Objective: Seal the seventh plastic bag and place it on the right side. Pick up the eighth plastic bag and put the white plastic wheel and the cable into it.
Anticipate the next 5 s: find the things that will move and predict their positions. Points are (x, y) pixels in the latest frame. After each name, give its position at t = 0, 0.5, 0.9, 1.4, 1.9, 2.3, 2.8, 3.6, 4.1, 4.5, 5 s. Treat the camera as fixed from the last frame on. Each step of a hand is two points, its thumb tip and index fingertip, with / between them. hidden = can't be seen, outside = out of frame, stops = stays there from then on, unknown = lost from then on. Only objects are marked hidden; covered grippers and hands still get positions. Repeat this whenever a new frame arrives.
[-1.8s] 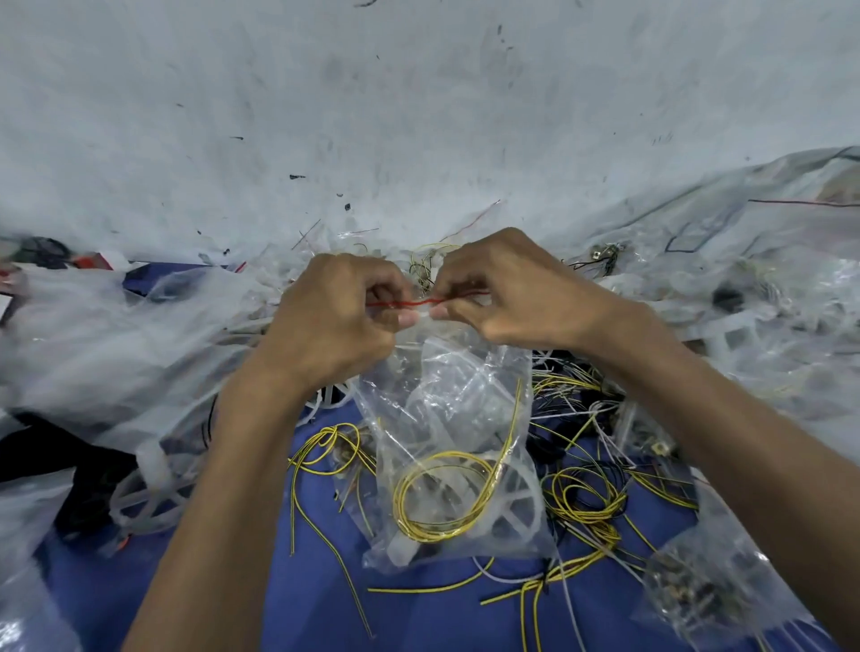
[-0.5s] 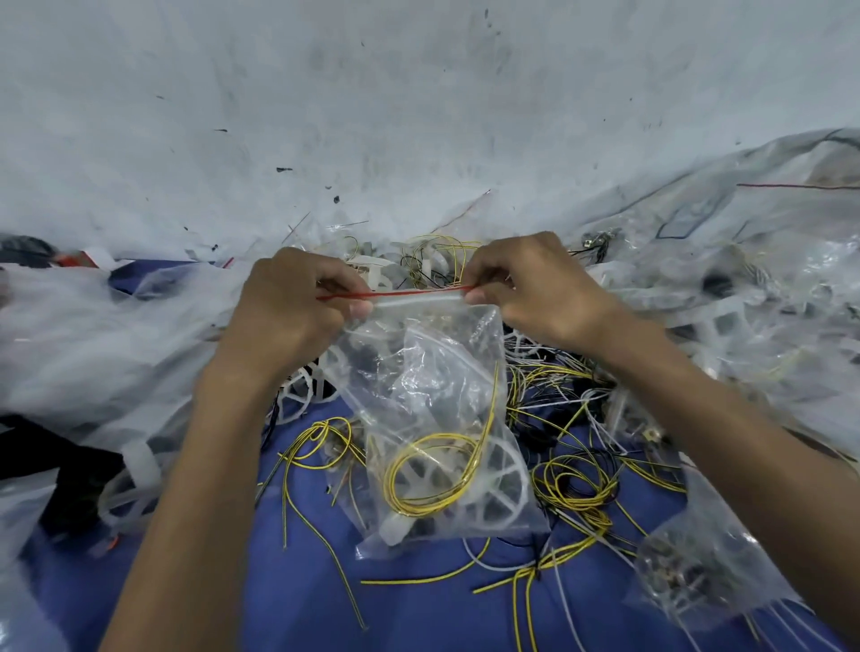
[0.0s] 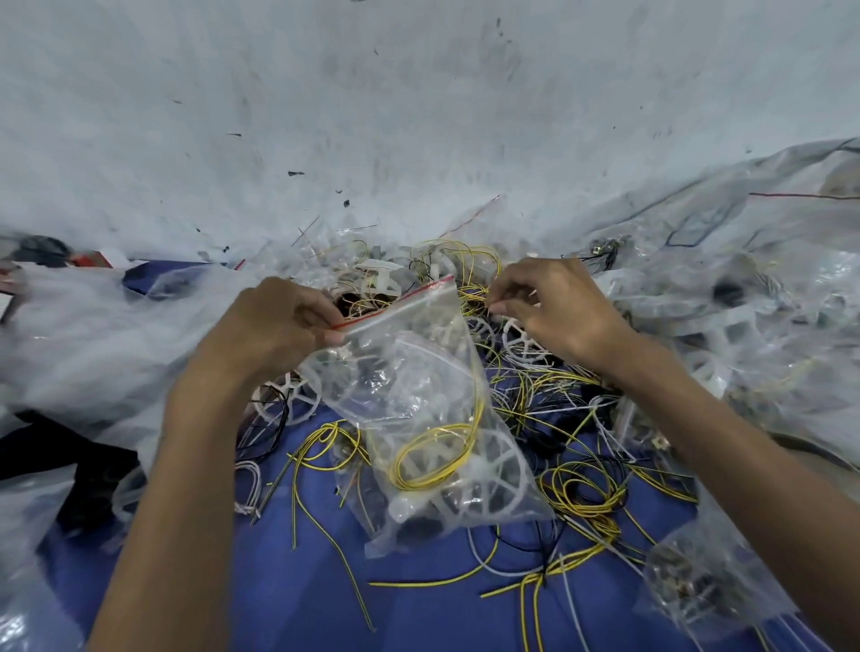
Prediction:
zip bag with coiled yellow cable and wheels: (427, 419) (435, 417) (437, 418) (450, 369) (777, 205) (711, 268) (700, 266) (714, 255) stops
clear zip bag with red seal: hidden hidden hidden hidden hidden hidden hidden hidden (237, 348) (237, 365) (313, 304)
left hand: (347, 341)/(350, 325) (355, 315)/(360, 306) (355, 310)/(354, 312) (380, 255)/(373, 255) (402, 257)/(397, 262) (408, 269)/(403, 272) (391, 334)/(384, 343) (193, 364)/(184, 362) (250, 362)/(241, 350) (261, 374)/(230, 392) (302, 256)/(301, 312)
right hand: (488, 307)/(485, 303) (452, 291)/(456, 287) (459, 286)/(467, 280) (462, 366)/(476, 308) (721, 215)/(771, 160) (653, 252)/(724, 238) (636, 283)/(667, 270) (491, 281)/(485, 293) (414, 324)/(408, 347) (435, 312)/(425, 337) (407, 311)/(396, 319)

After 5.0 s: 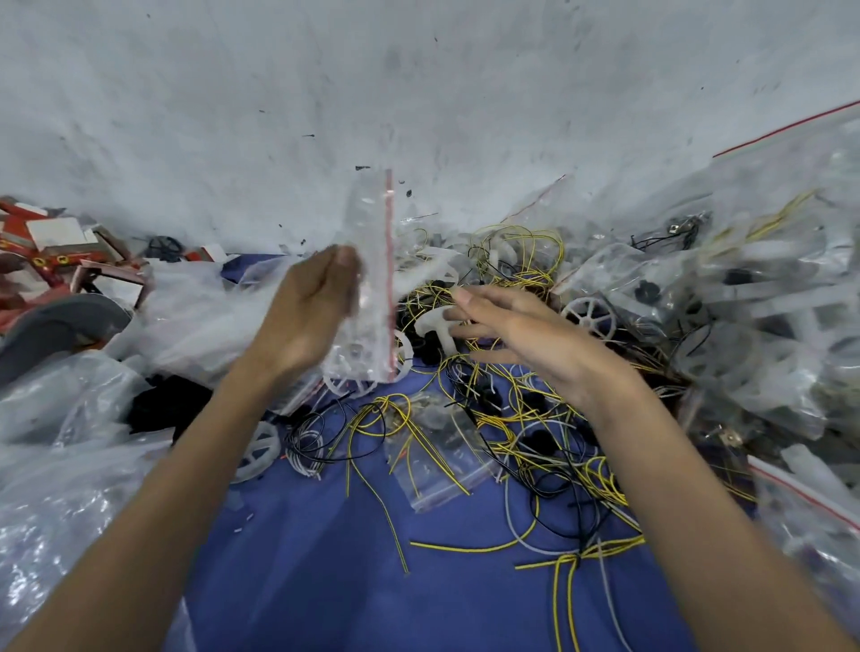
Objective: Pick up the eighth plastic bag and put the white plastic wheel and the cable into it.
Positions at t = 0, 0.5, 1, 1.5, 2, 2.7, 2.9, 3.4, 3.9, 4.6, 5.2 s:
clear zip bag with red seal: (363, 289) (461, 282) (494, 287) (485, 318) (457, 320) (467, 265) (463, 331) (469, 347) (441, 328) (355, 354) (325, 379)
white spoked plastic wheel: (392, 355) hidden hidden hidden hidden hidden hidden hidden hidden hidden (440, 311)
left hand: (353, 246)/(352, 296) (440, 236)/(433, 251) (508, 262)/(484, 261) (492, 286)/(484, 315) (458, 298)/(437, 281) (405, 313)/(421, 277) (382, 332)/(366, 286) (442, 363)/(435, 321) (386, 376)/(416, 327) (339, 363)/(335, 315) (360, 398)/(348, 357)
right hand: (448, 294)/(439, 303) (460, 286)/(457, 269) (495, 238)/(514, 275) (477, 261)/(506, 301) (447, 290)/(479, 266) (506, 305)/(507, 299) (523, 352)/(535, 338) (502, 359)/(503, 333) (469, 360)/(472, 350) (389, 342)/(388, 303) (446, 297)/(446, 292)

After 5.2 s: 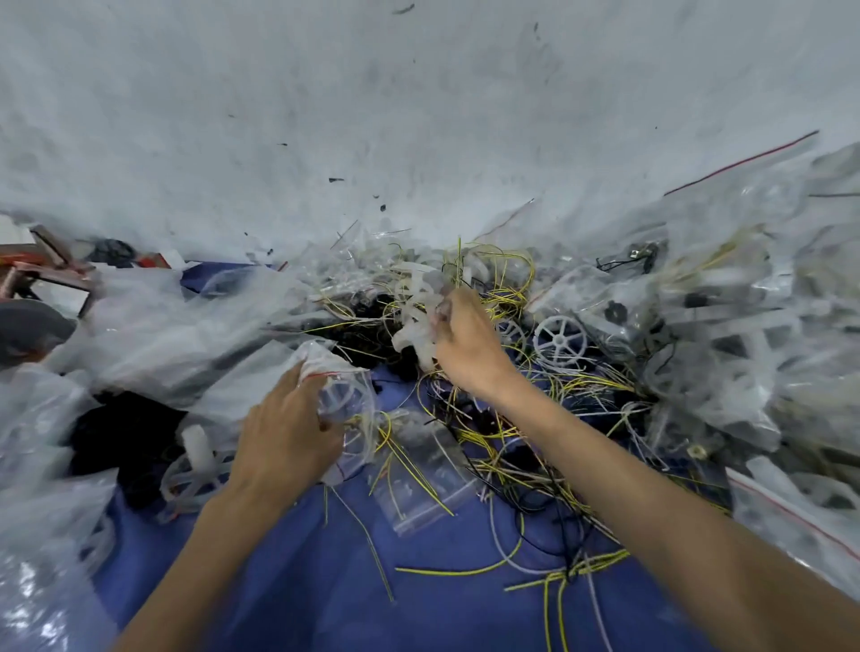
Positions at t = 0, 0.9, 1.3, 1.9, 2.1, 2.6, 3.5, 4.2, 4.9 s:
clear zip bag with red seal: (302, 397) (309, 383) (303, 372) (291, 380) (291, 378) (300, 358) (313, 402) (308, 401) (292, 389)
white spoked plastic wheel: (425, 327) (335, 387) (304, 383) hidden hidden hidden hidden hidden hidden
white spoked plastic wheel: (341, 398) (341, 398) (341, 398) (341, 398) (337, 338) (313, 365) hidden hidden hidden
white plastic wheel with stem: (408, 339) (408, 339) (408, 339) (408, 339) (408, 339) (408, 339) (429, 310) (402, 315) (364, 349)
looped yellow cable: (380, 437) (380, 437) (380, 437) (380, 437) (380, 437) (380, 437) (380, 437) (380, 437) (374, 364)
left hand: (340, 416)/(326, 374) (346, 413)/(339, 363) (307, 405)/(288, 344) (273, 406)/(253, 351) (270, 406)/(249, 348) (306, 422)/(298, 349) (306, 409)/(291, 348) (297, 420)/(295, 346) (282, 388)/(266, 328)
right hand: (431, 314)/(431, 309) (338, 359)/(335, 369) (308, 409)/(289, 342) (318, 373)/(320, 347) (332, 340)/(345, 320) (307, 411)/(296, 354) (425, 302)/(433, 288) (394, 347)/(370, 308) (388, 350)/(381, 332)

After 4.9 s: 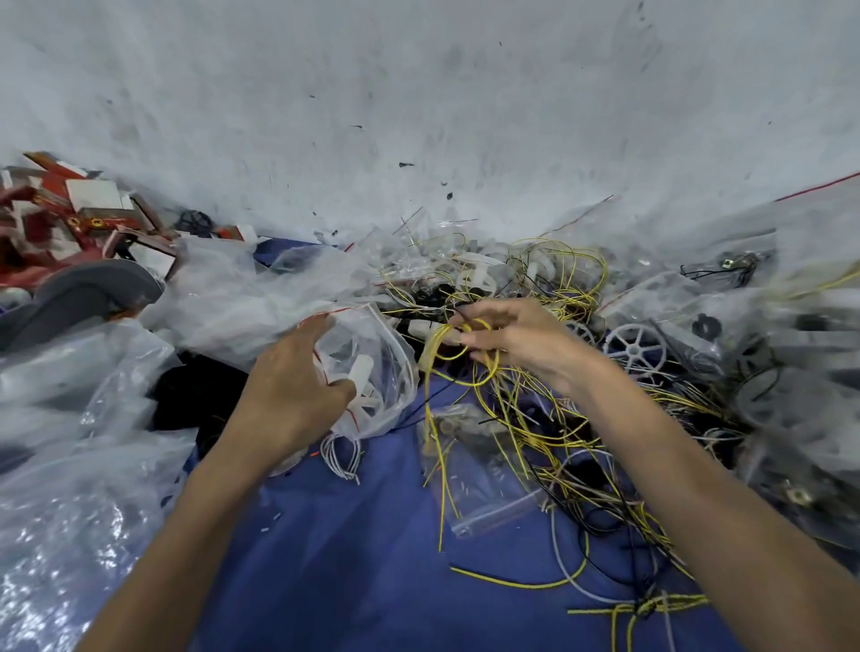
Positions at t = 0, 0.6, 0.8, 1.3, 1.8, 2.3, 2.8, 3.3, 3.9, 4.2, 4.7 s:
clear zip bag with red seal: (360, 370) (374, 377) (373, 379) (340, 372) (380, 380) (377, 389) (371, 378) (378, 369) (358, 360) (358, 357) (366, 386)
looped yellow cable: (461, 356) (518, 317) (560, 271) (419, 443) (405, 418) (391, 393) (384, 386) (381, 378) (378, 369) (377, 365) (372, 392)
coiled black cable: (389, 446) (389, 446) (389, 446) (389, 446) (389, 446) (504, 441) (406, 396) (411, 442) (391, 394) (380, 370) (368, 400)
coiled white cable: (341, 457) (341, 457) (341, 457) (341, 457) (341, 457) (341, 457) (341, 457) (341, 457) (341, 457) (341, 457) (401, 478)
left hand: (351, 368)/(341, 306) (362, 379)/(355, 318) (366, 380)/(364, 324) (401, 412)/(408, 364) (380, 383)/(392, 335) (377, 387)/(373, 318) (390, 395)/(396, 334) (398, 403)/(420, 366) (359, 338)/(352, 290) (352, 335)/(344, 282) (341, 385)/(380, 326)
right hand: (457, 341)/(451, 322) (528, 275)/(511, 260) (524, 246)/(548, 207) (376, 398)/(351, 408) (381, 371)/(378, 377) (483, 433)/(491, 426) (407, 390)/(400, 401) (379, 354)/(369, 336) (410, 363)/(412, 372) (342, 459)/(342, 427) (423, 508)/(440, 510)

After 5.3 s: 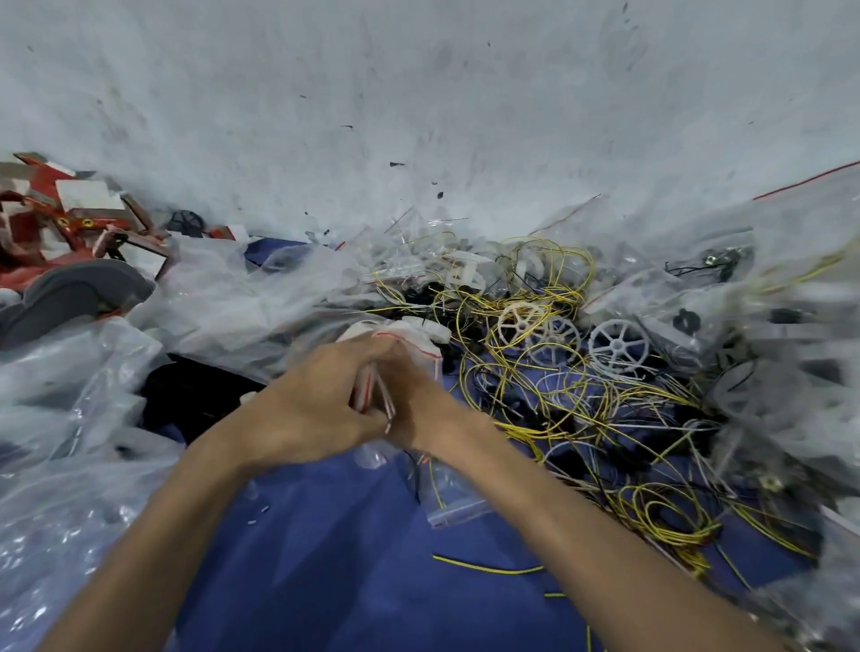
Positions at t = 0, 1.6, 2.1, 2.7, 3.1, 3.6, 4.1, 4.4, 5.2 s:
clear zip bag with red seal: (387, 370) (396, 355) (364, 377) (372, 379) (376, 380) (378, 382) (361, 376) (356, 375) (366, 391)
coiled black cable: hidden hidden hidden (379, 391) (380, 392) (376, 394) (364, 398) (360, 389) (377, 416)
small clear pouch of parts: (450, 484) (450, 484) (450, 484) (450, 484) (450, 484) (450, 484) (450, 484) (444, 427) hidden
left hand: (380, 415)/(420, 370) (382, 389)/(414, 346) (371, 362)/(370, 295) (376, 366)/(376, 309) (374, 373)/(379, 313) (377, 376)/(384, 316) (356, 357)/(367, 301) (348, 363)/(359, 311) (347, 282)/(420, 294)
right hand: (370, 400)/(360, 365) (359, 356)/(343, 365) (386, 375)/(360, 363) (545, 403)/(550, 389) (550, 416)/(560, 415) (457, 341)/(475, 340) (431, 466)/(459, 420) (469, 404)/(460, 382) (374, 341)/(365, 337)

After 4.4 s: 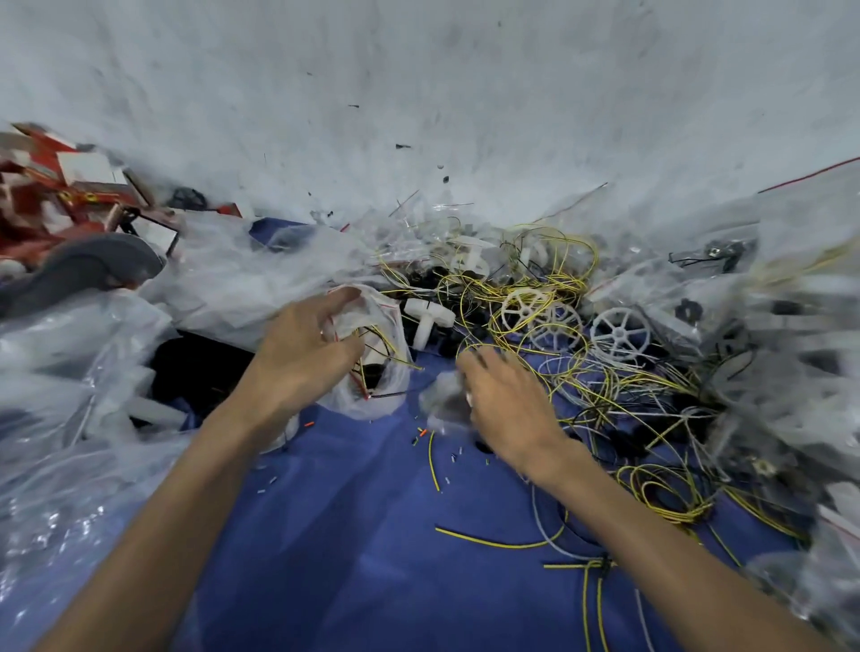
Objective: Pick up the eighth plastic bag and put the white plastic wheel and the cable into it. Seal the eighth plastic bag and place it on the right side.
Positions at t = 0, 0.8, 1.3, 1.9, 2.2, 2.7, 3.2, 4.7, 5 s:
clear zip bag with red seal: (363, 352) (375, 367) (393, 351) (461, 355) (469, 343) (469, 357) (456, 356) (470, 311) (483, 256)
coiled black cable: (371, 363) (386, 388) (390, 365) (470, 355) (473, 354) (483, 358) (469, 371) (457, 337) hidden
left hand: (356, 340)/(366, 290) (358, 260)/(431, 272) (406, 335)/(367, 333) (407, 255)/(387, 282) (443, 239)/(437, 246) (408, 248)/(397, 249) (413, 250)/(434, 243) (454, 173)/(434, 226) (484, 139)/(496, 168)
right hand: (471, 386)/(463, 363) (382, 320)/(372, 316) (426, 299)/(467, 316) (486, 280)/(493, 285) (512, 227)/(515, 257) (547, 274)/(550, 281) (470, 287)/(465, 260) (531, 227)/(525, 232) (383, 336)/(473, 250)

